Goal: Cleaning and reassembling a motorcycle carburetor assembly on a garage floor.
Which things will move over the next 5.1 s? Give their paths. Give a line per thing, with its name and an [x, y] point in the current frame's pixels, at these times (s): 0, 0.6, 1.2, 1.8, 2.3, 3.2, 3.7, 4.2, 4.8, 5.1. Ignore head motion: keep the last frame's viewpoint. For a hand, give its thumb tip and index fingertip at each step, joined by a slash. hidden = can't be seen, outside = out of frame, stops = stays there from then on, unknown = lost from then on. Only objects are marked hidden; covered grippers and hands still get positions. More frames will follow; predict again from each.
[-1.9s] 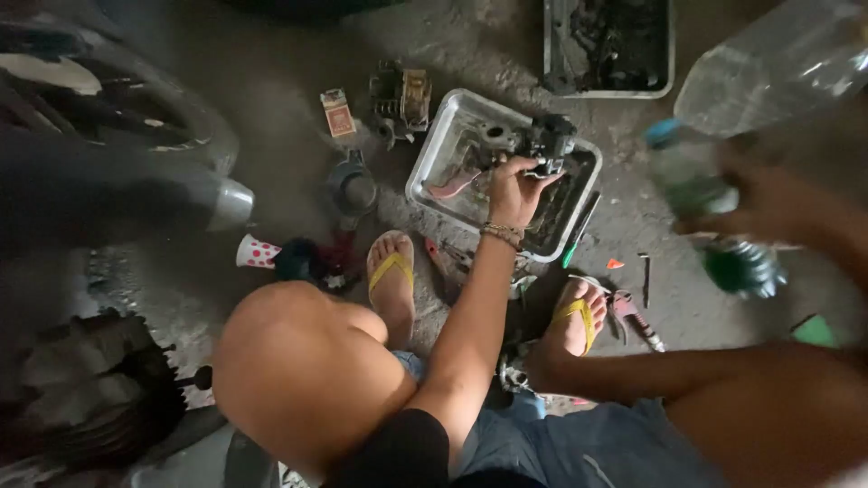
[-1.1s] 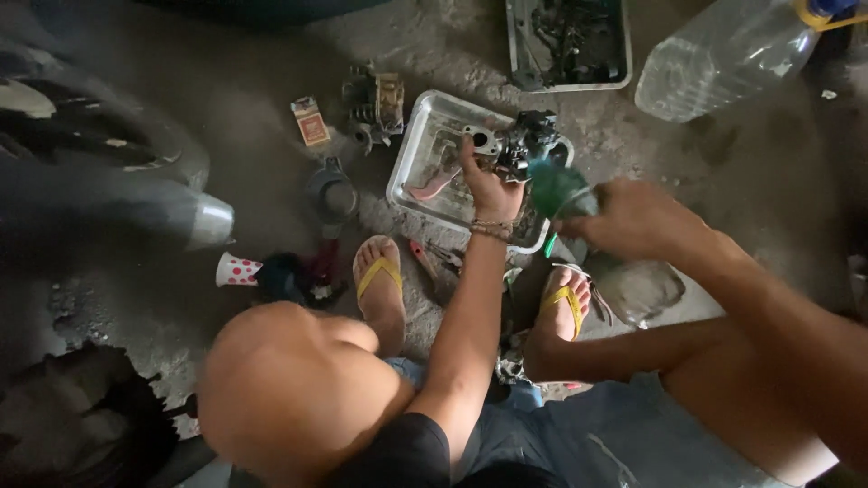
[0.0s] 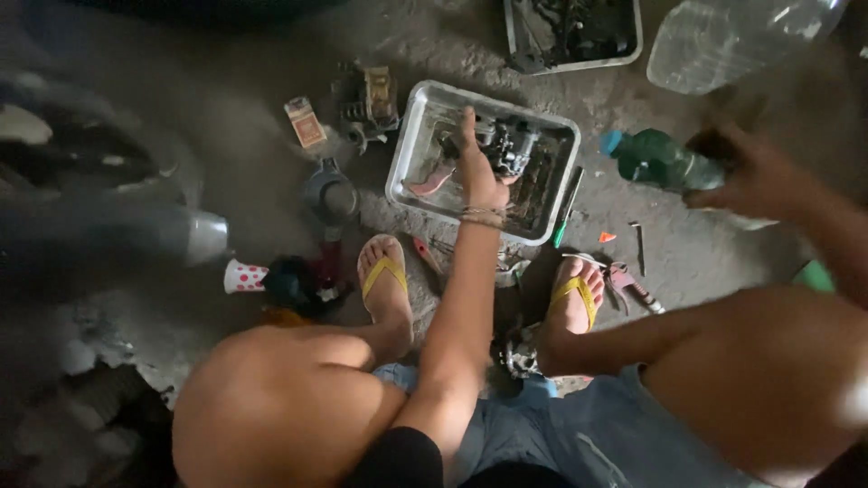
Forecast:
small blue-capped bottle of green liquid: [689, 174] [763, 178] [754, 176] stops
metal carburetor assembly: [502, 144] [520, 162] [536, 168] [564, 196] [555, 198] stops
dark teal multicolored rag: [301, 285] [301, 285] [301, 285] [301, 285] [301, 285] [301, 285] [301, 285] [328, 256] [391, 214] [602, 25]
left hand: [467, 116]/[486, 116] [493, 141]/[503, 134] [529, 162]/[494, 129] [576, 206]/[531, 152] [537, 158]/[501, 130] [495, 151]/[497, 90] [425, 152]/[423, 116] [342, 262]/[337, 258] [367, 153]/[362, 150] outside
right hand: [697, 211]/[695, 145] [721, 186]/[781, 170] [731, 235]/[712, 215] [547, 231]/[565, 198] [581, 218]/[588, 192] [574, 251]/[558, 219] unknown

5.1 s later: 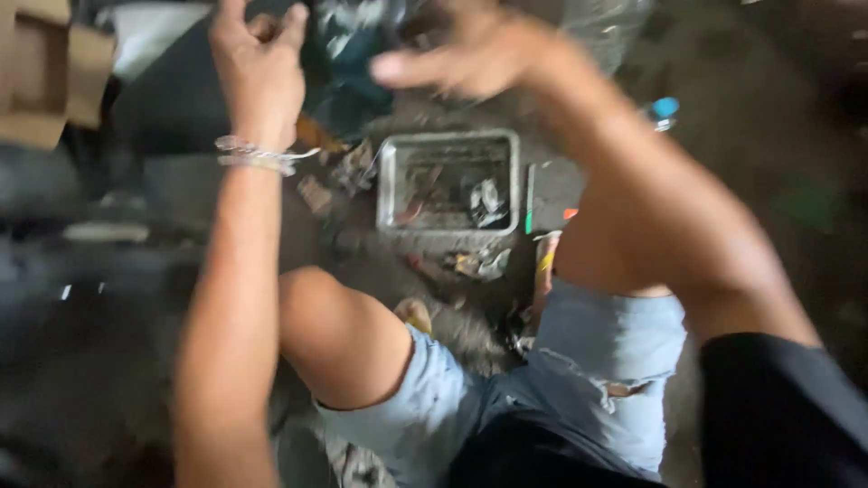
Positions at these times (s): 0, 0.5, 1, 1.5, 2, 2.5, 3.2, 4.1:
dark teal multicolored rag: [342, 61] outside outside outside outside outside outside outside
left hand: [299, 17]/outside outside [260, 27]/outside [267, 25]/outside [221, 27]/outside [260, 46]/outside [327, 1]/[352, 28] [397, 75]/[408, 25]
right hand: [389, 76]/[404, 33] [385, 6]/outside outside outside [280, 61]/[278, 23] outside [353, 50]/[339, 13] [309, 54]/[318, 35]

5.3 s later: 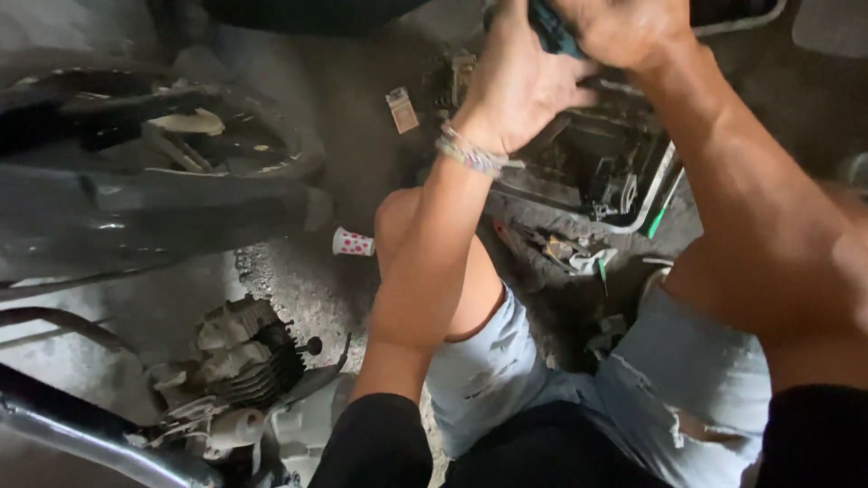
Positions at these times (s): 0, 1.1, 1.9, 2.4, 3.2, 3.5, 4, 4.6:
metal carburetor assembly: [613, 190] [613, 190] [628, 107] outside outside outside outside outside
dark teal multicolored rag: [551, 27] [750, 61] [760, 38] [708, 37] outside outside [732, 4] outside
left hand: outside/[587, 18] [585, 187]/[596, 103] [565, 113]/[555, 93] [531, 38]/[519, 16] [547, 25]/[528, 3] [549, 19]/outside [540, 28]/[524, 10] [506, 12]/[502, 7]
right hand: outside [659, 130]/[675, 129] outside outside outside outside outside outside

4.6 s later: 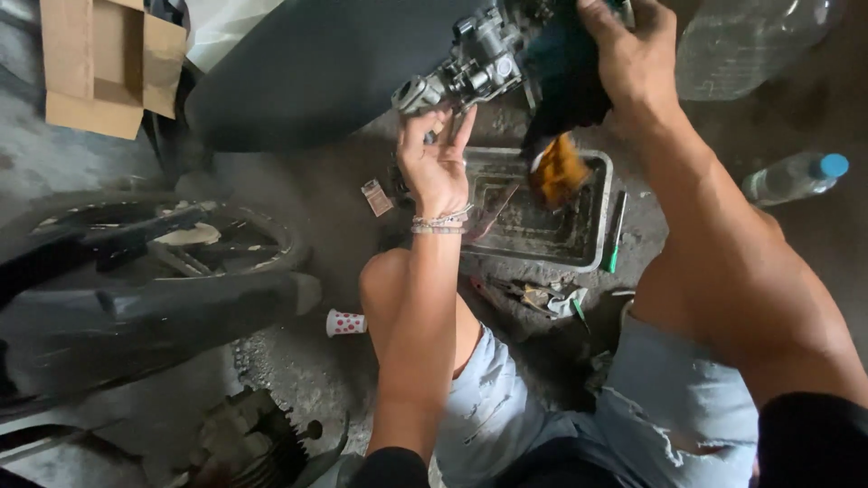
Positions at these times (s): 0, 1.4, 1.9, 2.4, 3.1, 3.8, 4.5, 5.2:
metal carburetor assembly: [468, 65] [452, 93] [455, 88] [444, 97] [436, 105] [438, 104] [483, 152] [473, 139]
dark teal multicolored rag: [567, 88] [522, 118] [535, 122] [551, 95] [504, 127] [527, 148] [513, 113] [518, 140]
left hand: [428, 118]/[425, 114] [445, 145]/[446, 82] [471, 98]/[365, 93] [439, 102]/[376, 103] [413, 100]/[383, 117] [395, 102]/[353, 96] [482, 134]/[451, 97] [435, 97]/[433, 72]
right hand: [592, 9]/outside [509, 98]/[511, 78] [525, 77]/[541, 52] [557, 42]/[574, 21] [486, 127]/[495, 68] [523, 102]/[524, 91] [489, 139]/[502, 82] [505, 157]/[483, 151]

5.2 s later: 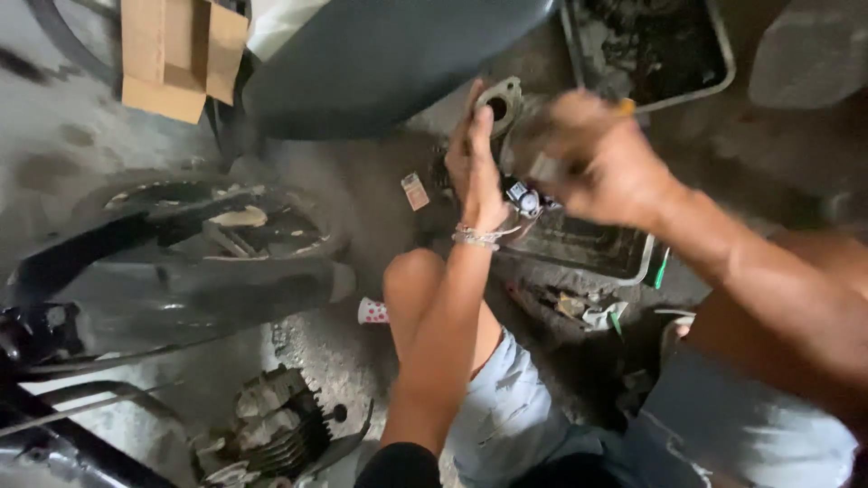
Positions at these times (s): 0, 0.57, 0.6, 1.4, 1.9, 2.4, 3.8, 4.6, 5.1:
metal carburetor assembly: [518, 156] [512, 182] [511, 183] [534, 180] [511, 176] [508, 175] [483, 157] [492, 166] [488, 164]
dark teal multicolored rag: [563, 160] [595, 154] [586, 164] [573, 156] [578, 177] [602, 175] [607, 190] [603, 208] [589, 208]
left hand: [483, 114]/[483, 89] [456, 138]/[517, 94] [458, 139]/[519, 94] [508, 122]/[474, 100] [459, 132]/[466, 97] [461, 136]/[457, 87] [421, 135]/[485, 116] [425, 138]/[439, 81] [425, 131]/[438, 86]
right hand: [548, 176]/[527, 169] [564, 144]/[582, 114] [545, 165]/[564, 135] [544, 173]/[561, 155] [549, 176]/[539, 158] [579, 160]/[560, 139] [571, 154]/[567, 157] [547, 169]/[548, 149] [564, 205]/[541, 159]

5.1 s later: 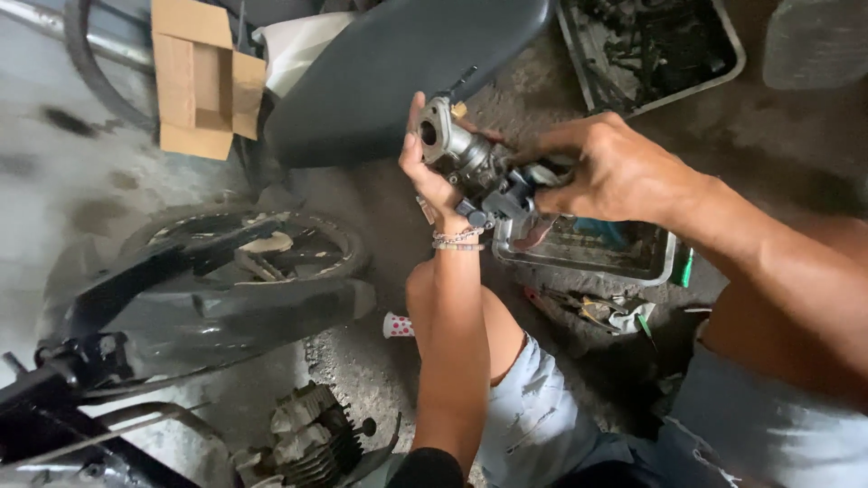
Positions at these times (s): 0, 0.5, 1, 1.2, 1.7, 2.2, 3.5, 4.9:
metal carburetor assembly: [477, 165] [442, 159] [458, 147] [462, 151] [453, 143] [475, 135] [484, 130] [488, 126]
dark teal multicolored rag: [576, 203] [592, 179] [555, 160] [551, 164] [539, 165] [531, 167] [550, 152] [555, 176]
left hand: [412, 140]/[421, 94] [372, 169]/[431, 128] [397, 140]/[426, 114] [402, 142]/[431, 118] [397, 139]/[428, 127] [411, 145]/[438, 118] [419, 120]/[447, 130] [427, 111]/[453, 107]
right hand: [551, 202]/[526, 158] [575, 103]/[579, 92] [527, 158]/[531, 131] [523, 173]/[524, 140] [517, 151]/[521, 128] [515, 155]/[514, 133] [528, 141]/[538, 105] [523, 130]/[537, 93]

